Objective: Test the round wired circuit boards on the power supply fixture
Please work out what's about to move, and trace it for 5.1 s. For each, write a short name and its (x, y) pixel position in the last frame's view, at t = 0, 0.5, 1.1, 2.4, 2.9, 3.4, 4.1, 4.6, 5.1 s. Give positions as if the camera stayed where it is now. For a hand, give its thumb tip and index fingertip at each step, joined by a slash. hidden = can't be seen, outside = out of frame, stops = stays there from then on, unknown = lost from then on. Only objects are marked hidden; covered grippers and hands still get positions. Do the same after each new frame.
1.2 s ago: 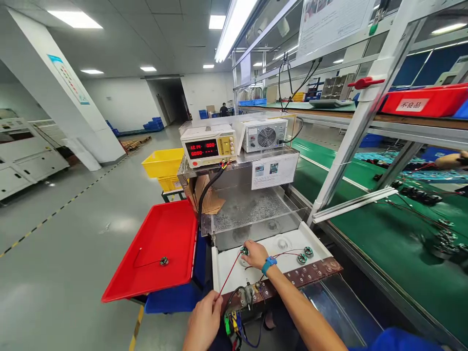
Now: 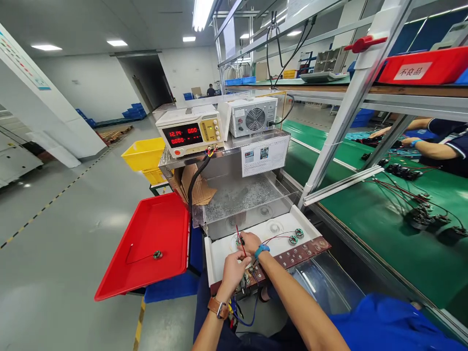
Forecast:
round wired circuit board: (240, 243) (241, 242) (240, 241) (404, 228) (421, 218) (421, 218) hidden hidden hidden
round wired circuit board: hidden hidden hidden outside outside outside (235, 241) (232, 244) (237, 241)
right hand: (240, 246)/(241, 239) (240, 246)/(241, 239) (240, 247)/(241, 240) (393, 226)/(403, 231) outside outside (236, 240)/(237, 239) (238, 246)/(229, 236) (237, 231)/(239, 238)

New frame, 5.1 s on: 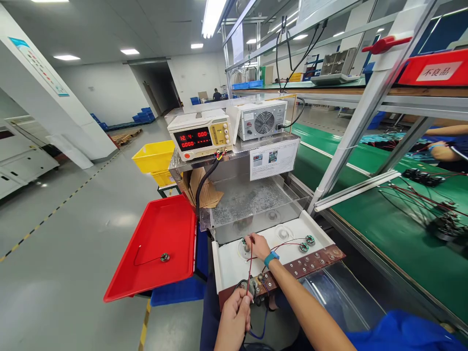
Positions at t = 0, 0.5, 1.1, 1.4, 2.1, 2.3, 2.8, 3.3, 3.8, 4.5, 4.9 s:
left hand: (249, 293)/(252, 301) (252, 289)/(255, 297) (257, 292)/(263, 307) (258, 291)/(264, 301) (264, 273)/(263, 275) (257, 268)/(254, 267) (262, 263)/(255, 266) (262, 262)/(258, 268) (261, 263)/(259, 268) (258, 266)/(257, 269) (258, 266)/(256, 269)
right hand: (245, 236)/(247, 243) (247, 237)/(251, 250) (244, 251)/(247, 245) (247, 249)/(246, 244) (249, 252)/(245, 245) (248, 251)/(245, 245) (249, 251)/(245, 244) (249, 252)/(247, 247) (249, 252)/(246, 246) (251, 239)/(253, 247) (252, 237)/(251, 244)

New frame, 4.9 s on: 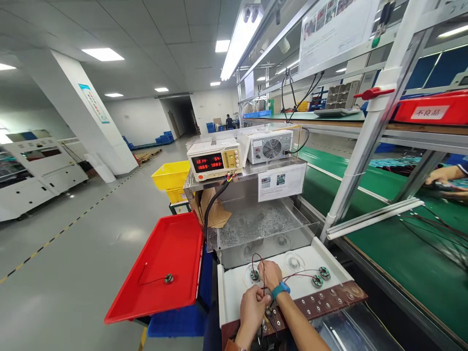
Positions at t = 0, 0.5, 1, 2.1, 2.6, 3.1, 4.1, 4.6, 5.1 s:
round wired circuit board: hidden hidden hidden hidden outside (264, 271) (256, 276) stops
right hand: (260, 262)/(260, 269) (261, 261)/(261, 269) (253, 277)/(254, 270) outside outside (264, 267)/(265, 271) (253, 277)/(256, 271) stops

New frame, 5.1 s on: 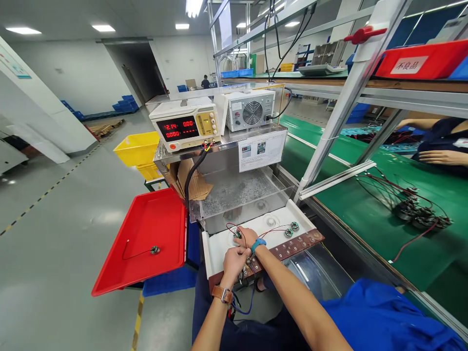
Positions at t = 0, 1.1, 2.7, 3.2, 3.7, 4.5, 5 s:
round wired circuit board: (238, 237) (237, 236) (443, 234) hidden hidden hidden hidden
right hand: (235, 239)/(237, 232) (235, 239)/(237, 232) (432, 247)/(444, 238) (427, 274)/(420, 276) outside unknown

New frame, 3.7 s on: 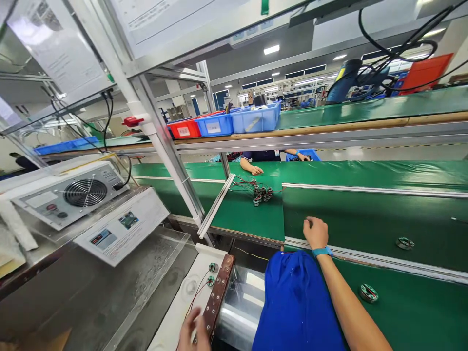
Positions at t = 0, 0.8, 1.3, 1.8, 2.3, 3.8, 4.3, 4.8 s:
round wired circuit board: (404, 244) hidden hidden hidden (322, 236) hidden outside outside
left hand: (209, 299)/(207, 294) (252, 226)/(251, 232) (252, 225)/(250, 233) (250, 229)/(250, 233) (251, 230)/(252, 235) unknown

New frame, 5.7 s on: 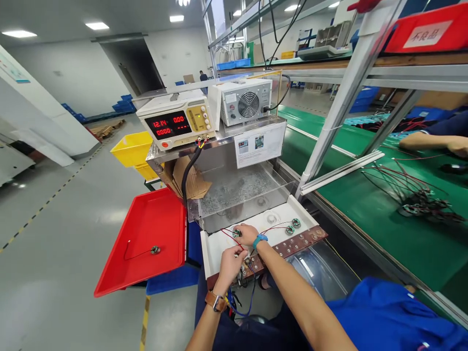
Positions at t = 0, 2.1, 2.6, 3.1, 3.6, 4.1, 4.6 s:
round wired circuit board: (237, 234) (422, 208) hidden hidden hidden hidden hidden
round wired circuit board: hidden outside outside outside (239, 225) (231, 236) (233, 235)
right hand: (236, 238)/(234, 231) (410, 209)/(425, 213) outside outside (239, 229)/(235, 222) (231, 238)/(234, 231) (234, 239)/(236, 232)

